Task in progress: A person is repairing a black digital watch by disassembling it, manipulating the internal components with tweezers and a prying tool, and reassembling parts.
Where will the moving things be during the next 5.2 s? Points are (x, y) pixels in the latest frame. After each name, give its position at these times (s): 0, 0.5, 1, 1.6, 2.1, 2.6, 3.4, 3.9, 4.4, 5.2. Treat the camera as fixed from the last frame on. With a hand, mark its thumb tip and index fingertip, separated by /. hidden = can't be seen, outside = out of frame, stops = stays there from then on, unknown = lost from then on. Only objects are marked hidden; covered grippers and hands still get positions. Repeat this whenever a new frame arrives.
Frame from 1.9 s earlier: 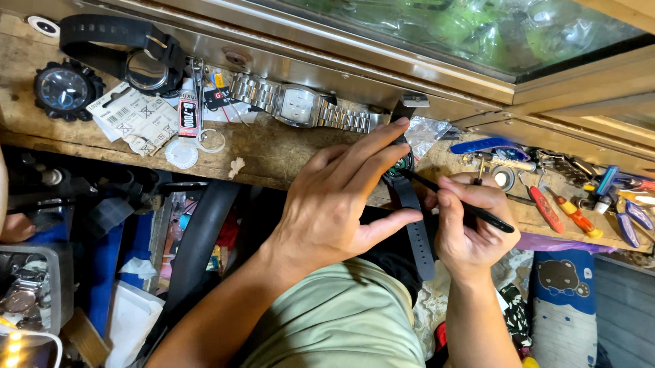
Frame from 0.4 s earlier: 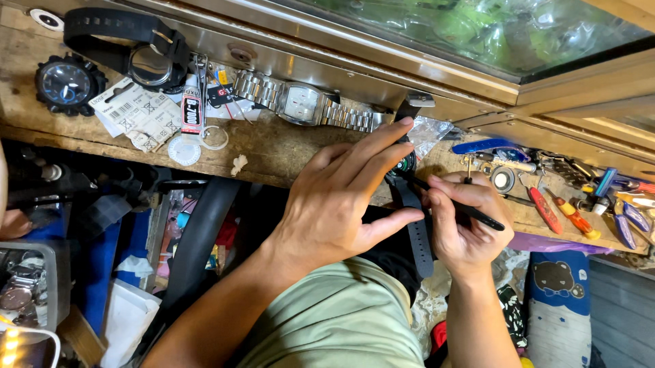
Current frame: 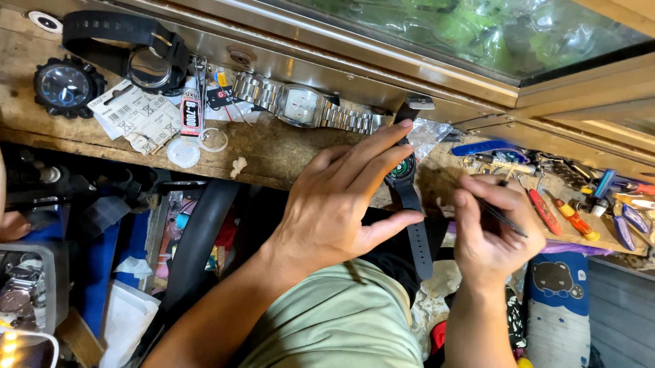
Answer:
black tweezers: (491, 212) (454, 173) (447, 169) (447, 169) (447, 169) (447, 169) (447, 169) (447, 169) hidden hidden
small black-handled screwdriver: (487, 178) (502, 180) (499, 188) (440, 168) (430, 155) (428, 154) (427, 157) (425, 160) hidden hidden
left hand: (422, 214)/(409, 150) (423, 212)/(410, 151) (421, 214)/(409, 150) (421, 214)/(406, 151) (420, 215)/(404, 155) (419, 214)/(405, 155) (419, 214)/(405, 156) (420, 214)/(406, 152) (416, 215)/(397, 136) (412, 218)/(400, 136)
right hand: (463, 188)/(469, 184) (456, 182)/(466, 177) (474, 202)/(481, 159) (422, 169)/(459, 132) (415, 153)/(428, 139) (411, 153)/(423, 142) (409, 156)/(422, 147) (400, 159)/(426, 153) (395, 168)/(436, 182) (399, 159)/(438, 170)

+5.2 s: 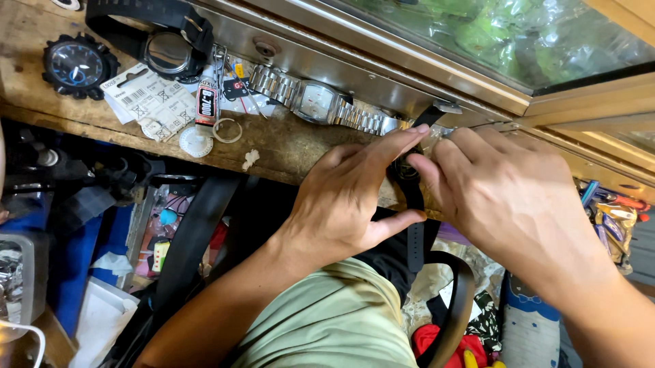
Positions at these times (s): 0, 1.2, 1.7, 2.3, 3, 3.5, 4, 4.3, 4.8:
black digital watch with open back: (408, 167) (410, 165) (411, 168) (412, 168) (410, 172) (411, 170) (416, 167) (421, 162) (428, 162)
small black-handled screwdriver: hidden hidden hidden (426, 162) hidden hidden (435, 159) (490, 164) (486, 214)
left hand: (421, 218)/(418, 137) (423, 214)/(418, 139) (425, 218)/(412, 136) (424, 216)/(413, 128) (425, 215)/(412, 127) (427, 214)/(412, 127) (428, 214)/(418, 125) (434, 215)/(423, 132) (443, 212)/(430, 137)
right hand: (414, 160)/(451, 172) (426, 173)/(442, 164) (419, 162)/(445, 159) (442, 216)/(444, 161) (417, 171)/(441, 162) (442, 223)/(431, 160) (428, 166)/(446, 155) (475, 177)/(485, 160) (475, 210)/(487, 206)

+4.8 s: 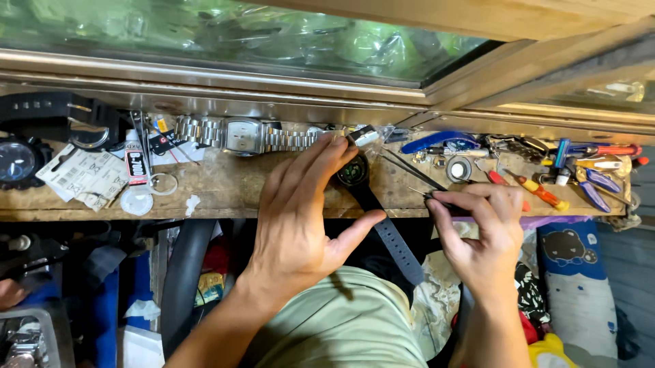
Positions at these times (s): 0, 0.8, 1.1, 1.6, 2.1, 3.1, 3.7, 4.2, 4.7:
black digital watch with open back: (353, 172) (352, 175) (349, 174) (346, 176) (339, 178) stops
small black-handled screwdriver: (442, 203) (429, 188) (429, 188) (429, 188) hidden hidden hidden hidden hidden
tiny metal watch stem: hidden hidden (449, 156) (413, 164) (356, 167) hidden hidden hidden hidden
left hand: (383, 216)/(346, 148) (386, 221)/(336, 149) (385, 222)/(332, 147) (384, 225)/(327, 139) (384, 224)/(311, 131) (383, 224)/(314, 131) (380, 224)/(318, 132) stops
right hand: (432, 202)/(442, 195) (436, 178)/(449, 163) (451, 167)/(457, 161) (427, 168)/(431, 160) (363, 171)/(367, 170) (353, 177)/(360, 179) (348, 179)/(359, 182) (351, 180)/(349, 171) (348, 183)/(353, 172)

